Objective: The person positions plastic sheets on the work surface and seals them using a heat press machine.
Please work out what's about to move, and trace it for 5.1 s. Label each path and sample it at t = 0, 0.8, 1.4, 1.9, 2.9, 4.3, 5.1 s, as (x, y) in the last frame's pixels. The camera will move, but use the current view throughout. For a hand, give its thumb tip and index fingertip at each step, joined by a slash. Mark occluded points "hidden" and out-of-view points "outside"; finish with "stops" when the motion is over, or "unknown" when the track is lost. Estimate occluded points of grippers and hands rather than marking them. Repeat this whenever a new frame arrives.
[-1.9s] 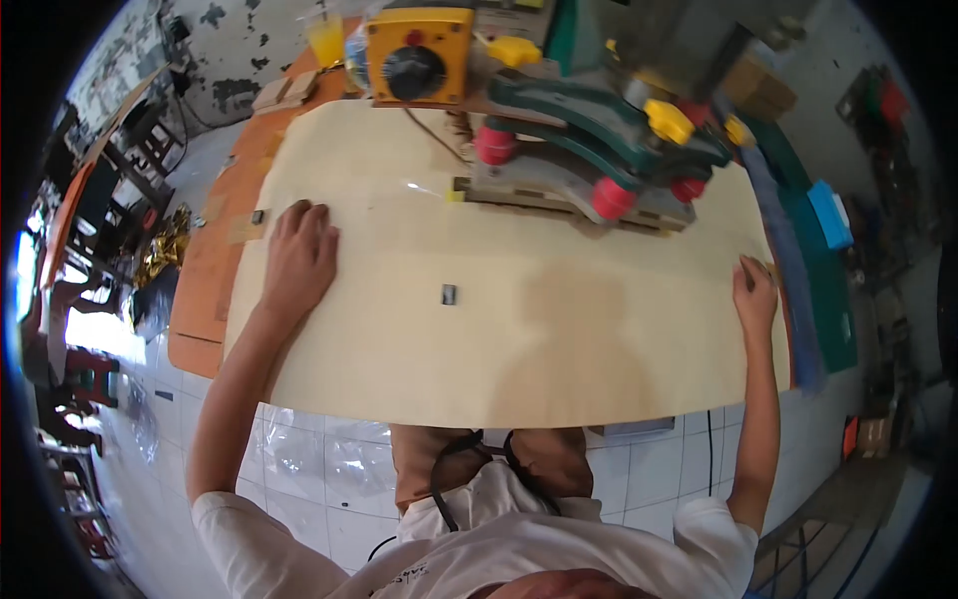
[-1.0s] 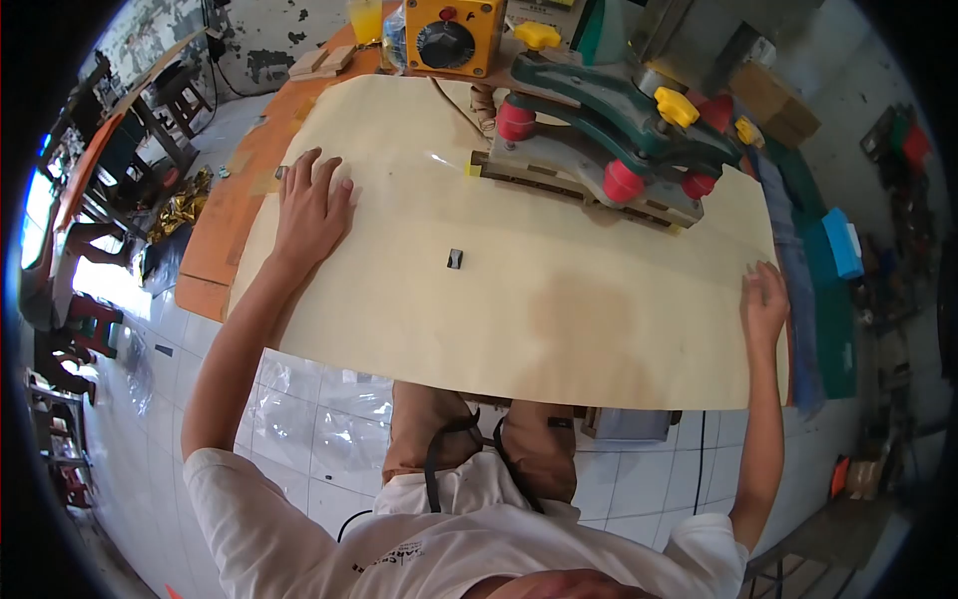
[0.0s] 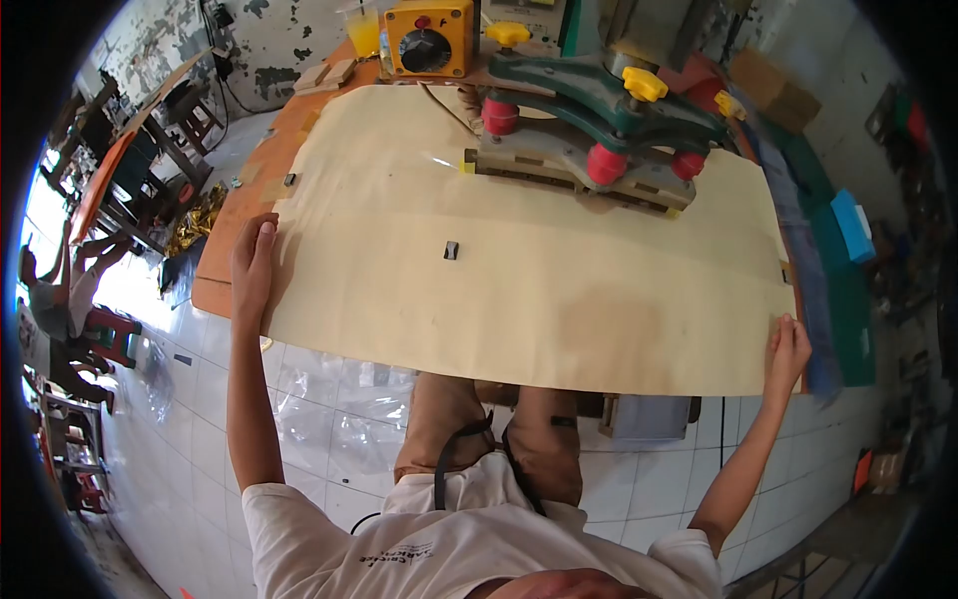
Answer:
left hand: (267, 225)/(275, 221) (256, 229)/(266, 221) (242, 228)/(253, 236) (239, 230)/(247, 250) (239, 230)/(248, 250) (370, 158)/(366, 145) (399, 175)/(401, 151)
right hand: (788, 314)/(777, 326) (797, 320)/(784, 327) (796, 320)/(784, 326) (796, 319)/(783, 327) (795, 319)/(783, 327) (731, 242)/(738, 231) (697, 233)/(703, 217)

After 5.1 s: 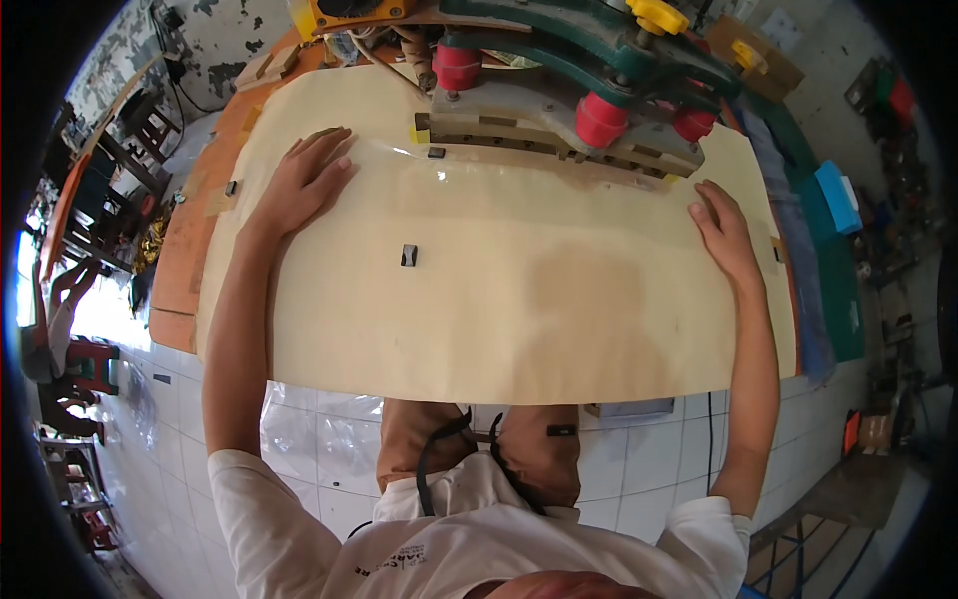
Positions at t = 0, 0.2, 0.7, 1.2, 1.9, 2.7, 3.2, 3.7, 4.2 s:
clear plastic sheet: (527, 196) (526, 200) (523, 234) (528, 254) (516, 289) (570, 259) (535, 287) (539, 249) (522, 253)
left hand: (343, 159)/(345, 131) (356, 157)/(357, 139) (347, 168)/(340, 170) (321, 176)/(310, 190) (185, 196)/(191, 233) unknown
right hand: (695, 205)/(700, 187) (699, 205)/(704, 206) (718, 228)/(722, 231) (750, 227)/(751, 229) (842, 268)/(836, 268) (925, 235)/(923, 232) (782, 258)/(785, 257) (816, 570)/(789, 530) unknown

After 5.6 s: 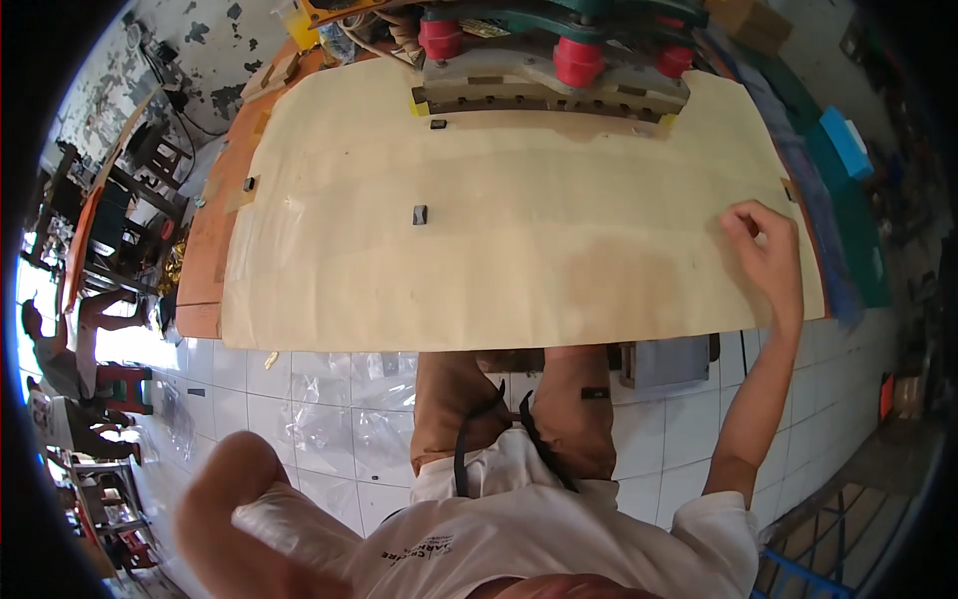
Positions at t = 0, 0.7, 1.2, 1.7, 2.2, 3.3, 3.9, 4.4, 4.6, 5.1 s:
clear plastic sheet: (516, 217) (517, 215) (517, 214) (523, 200) (522, 202) (524, 188) (524, 167) (522, 165) (521, 165) (537, 155)

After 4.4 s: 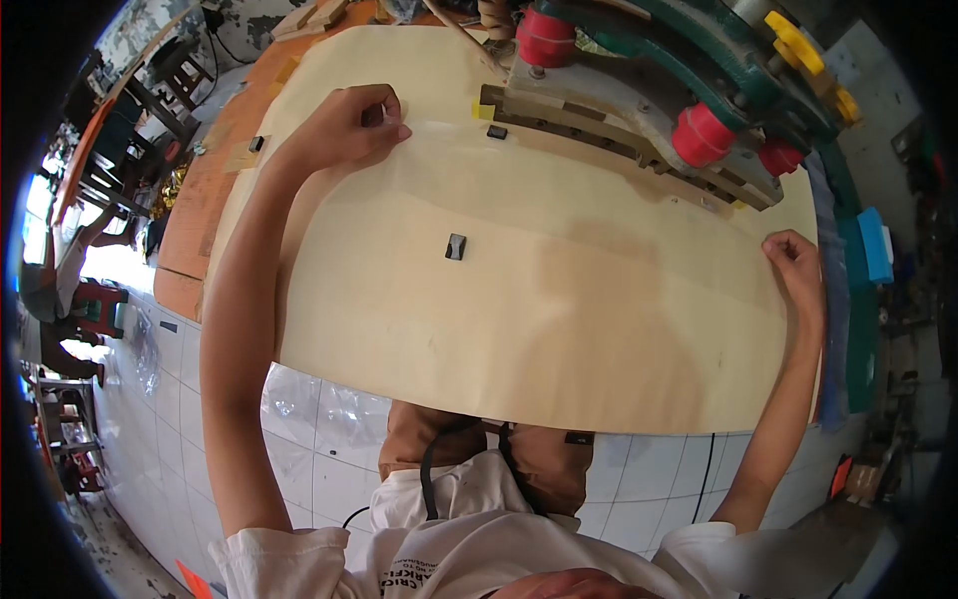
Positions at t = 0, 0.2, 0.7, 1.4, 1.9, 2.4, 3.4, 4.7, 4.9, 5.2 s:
clear plastic sheet: (581, 210) (580, 209) (600, 204) (601, 205) (597, 203) (591, 197) (598, 202) (600, 198) stops
left hand: (400, 132)/(384, 122) (403, 128)/(397, 113) (401, 132)/(404, 125) (401, 132)/(402, 125) (403, 132)/(403, 125) (404, 131)/(402, 125) (404, 131)/(404, 126) (398, 130)/(397, 124) (399, 129)/(399, 124) (404, 131)/(406, 124)

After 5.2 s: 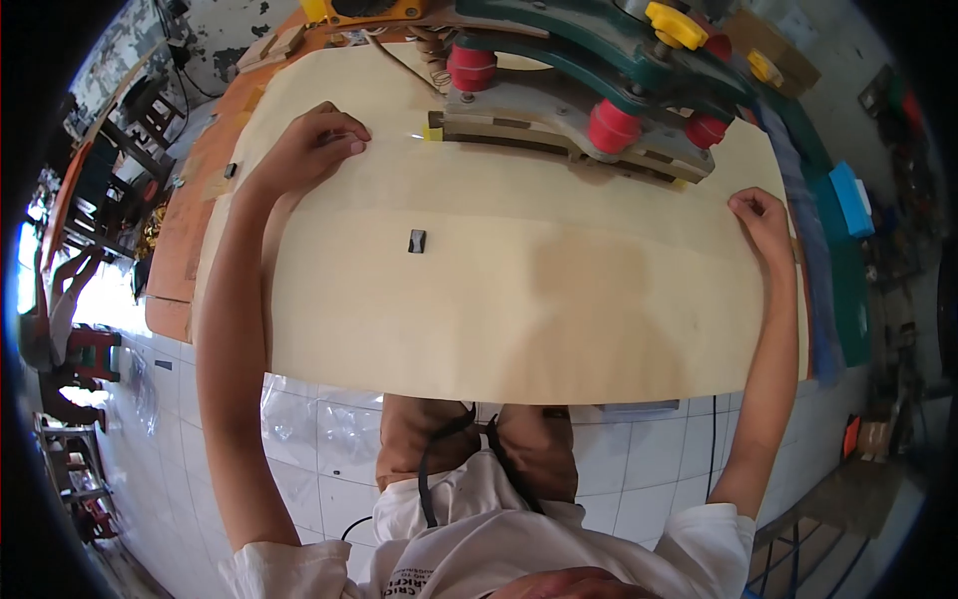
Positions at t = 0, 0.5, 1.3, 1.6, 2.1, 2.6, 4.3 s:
left hand: (361, 145)/(363, 139) (314, 180)/(317, 151) (258, 254)/(263, 256) (247, 252)/(256, 255) (246, 252)/(255, 254) (235, 254)/(242, 265) (237, 257)/(242, 273)
right hand: (732, 203)/(734, 205) (779, 220)/(779, 219) (785, 307)/(776, 330) (790, 308)/(776, 328) stops

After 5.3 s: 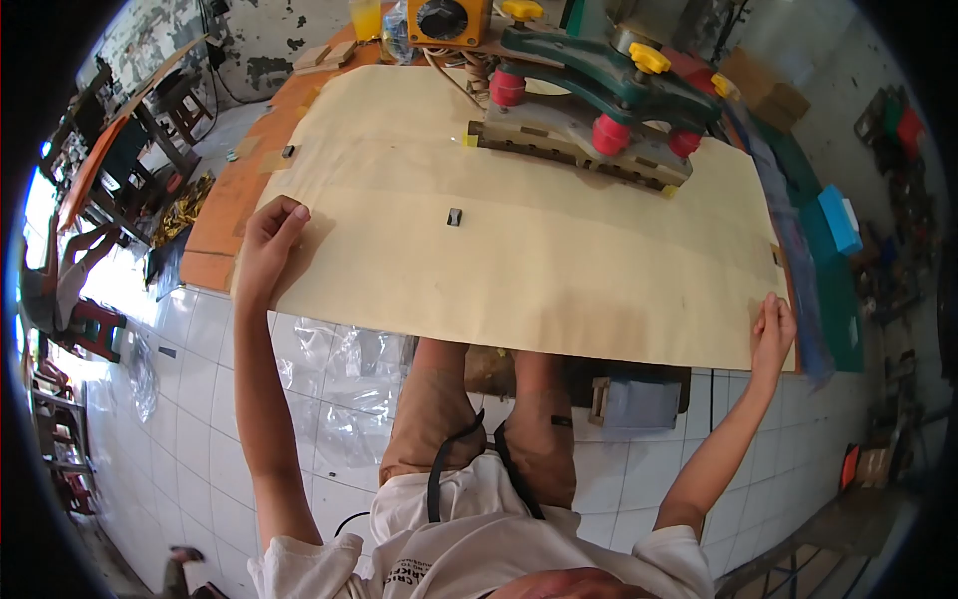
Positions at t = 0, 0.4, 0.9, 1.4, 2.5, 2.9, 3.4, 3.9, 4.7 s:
clear plastic sheet: (558, 184) (558, 184) (558, 184) (558, 184) (548, 189) (549, 190) (557, 196) (549, 205) (544, 215)
left hand: (305, 207)/(304, 223) (307, 208)/(304, 225) (313, 214)/(309, 229) (348, 206)/(337, 210) (453, 151)/(449, 140) (443, 146)/(447, 143) (429, 129)/(430, 130) (420, 124)/(416, 135) (432, 132)/(415, 138)
right hand: (773, 294)/(763, 314) (774, 294)/(763, 314) (766, 295)/(755, 316) (735, 277)/(736, 288) (676, 214)/(683, 196) (682, 204)/(688, 202) (715, 198)/(718, 205) (743, 202)/(743, 218) (746, 203)/(748, 220)

